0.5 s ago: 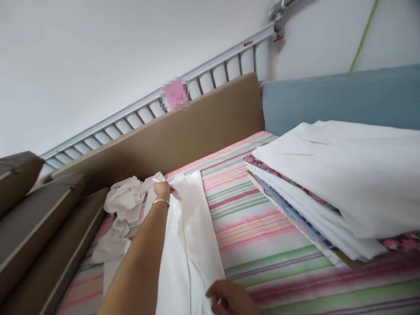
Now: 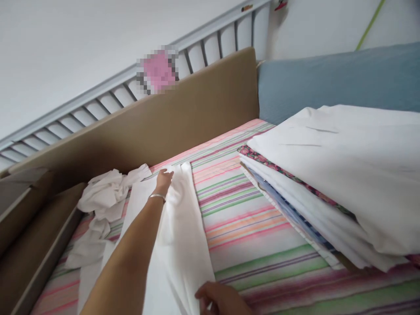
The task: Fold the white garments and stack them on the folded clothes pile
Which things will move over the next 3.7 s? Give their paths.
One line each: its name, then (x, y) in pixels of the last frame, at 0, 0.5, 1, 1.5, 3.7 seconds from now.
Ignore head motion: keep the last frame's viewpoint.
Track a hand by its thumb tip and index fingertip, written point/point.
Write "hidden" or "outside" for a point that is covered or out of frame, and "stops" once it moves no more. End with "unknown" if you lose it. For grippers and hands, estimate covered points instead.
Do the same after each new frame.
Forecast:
white long-sleeved shirt: (169, 249) (152, 298) (143, 314) (157, 289) (154, 279)
left hand: (173, 173)/(170, 171) outside (171, 314)/outside (156, 233)/(161, 234) unknown
right hand: outside/(195, 300) (204, 298)/(197, 285) (195, 305)/(195, 259) outside/(195, 287) (188, 220)/(195, 204)

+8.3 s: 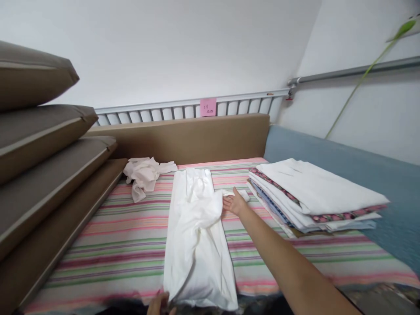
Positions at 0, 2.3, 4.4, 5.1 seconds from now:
white long-sleeved shirt: (197, 234) (201, 233) (195, 234) (196, 245)
right hand: (232, 188)/(226, 194) (240, 192)/(240, 198) (233, 225)/(232, 227) (225, 285)/(223, 284)

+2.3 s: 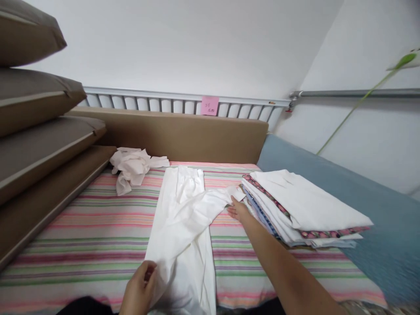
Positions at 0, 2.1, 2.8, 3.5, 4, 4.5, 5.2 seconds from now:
white long-sleeved shirt: (185, 236) (179, 238) (179, 250) (181, 251) (179, 254) (179, 250) (180, 231)
left hand: (158, 271)/(156, 270) (147, 278)/(145, 272) (146, 306)/(147, 300) outside outside (143, 286)/(142, 281) (173, 228)/(176, 228)
right hand: (230, 198)/(230, 203) (220, 232)/(219, 233) (204, 297)/(203, 294) (207, 306)/(208, 303) outside/(209, 307) (228, 290)/(230, 298) (190, 239)/(186, 223)

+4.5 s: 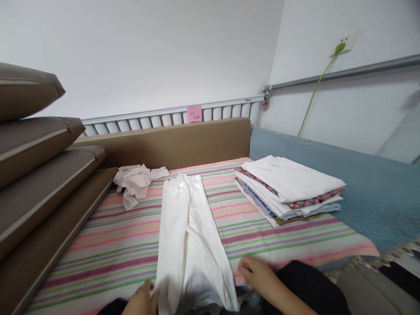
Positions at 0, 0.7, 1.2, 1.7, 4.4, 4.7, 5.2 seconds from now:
white long-sleeved shirt: (189, 245) (188, 230) (189, 226) (186, 221) (185, 216) (186, 218) (188, 227)
left hand: (162, 280)/(161, 278) (181, 228)/(184, 228) (181, 226)/(182, 223) (180, 227)/(182, 223) (186, 229)/(184, 222) (183, 224)/(184, 220) (178, 222)/(182, 218)
right hand: (238, 270)/(240, 276) (198, 234)/(192, 222) (187, 201)/(191, 198) (181, 200)/(178, 198) (183, 183)/(183, 182) (185, 191)/(186, 186) (201, 219)/(199, 212)

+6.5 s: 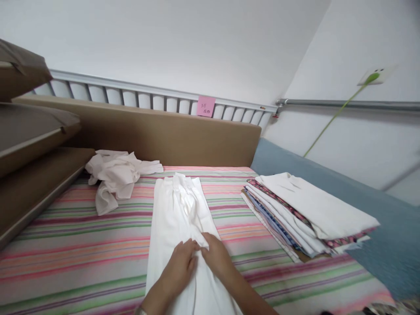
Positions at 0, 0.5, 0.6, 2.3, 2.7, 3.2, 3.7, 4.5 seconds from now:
white long-sleeved shirt: (189, 243) (183, 244) (180, 241) (178, 251) (178, 251) (173, 246) (182, 249) (186, 286)
left hand: (194, 260)/(201, 250) (192, 211)/(192, 219) (193, 205)/(193, 215) outside (200, 228)/(195, 213) unknown
right hand: (206, 250)/(199, 237) (211, 245)/(204, 231) (210, 246)/(203, 230) outside (218, 212)/(216, 209) (192, 183)/(195, 184) (188, 179)/(191, 178) (223, 234)/(212, 237)

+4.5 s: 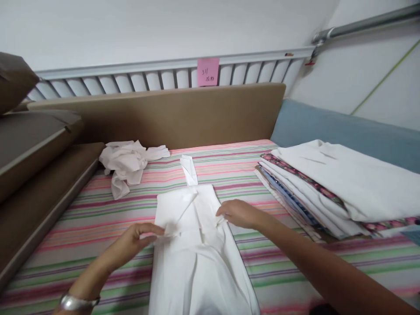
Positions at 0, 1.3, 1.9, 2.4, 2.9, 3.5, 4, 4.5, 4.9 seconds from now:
white long-sleeved shirt: (197, 254) (197, 251) (198, 236) (197, 239) (197, 267) (197, 272) outside outside (193, 233)
left hand: (156, 232)/(162, 230) (191, 204)/(192, 196) (198, 217)/(197, 201) (196, 220)/(196, 204) outside/(151, 289) outside outside outside (153, 216)/(156, 217)
right hand: (227, 213)/(215, 216) (206, 230)/(199, 231) (186, 172)/(191, 169) unknown

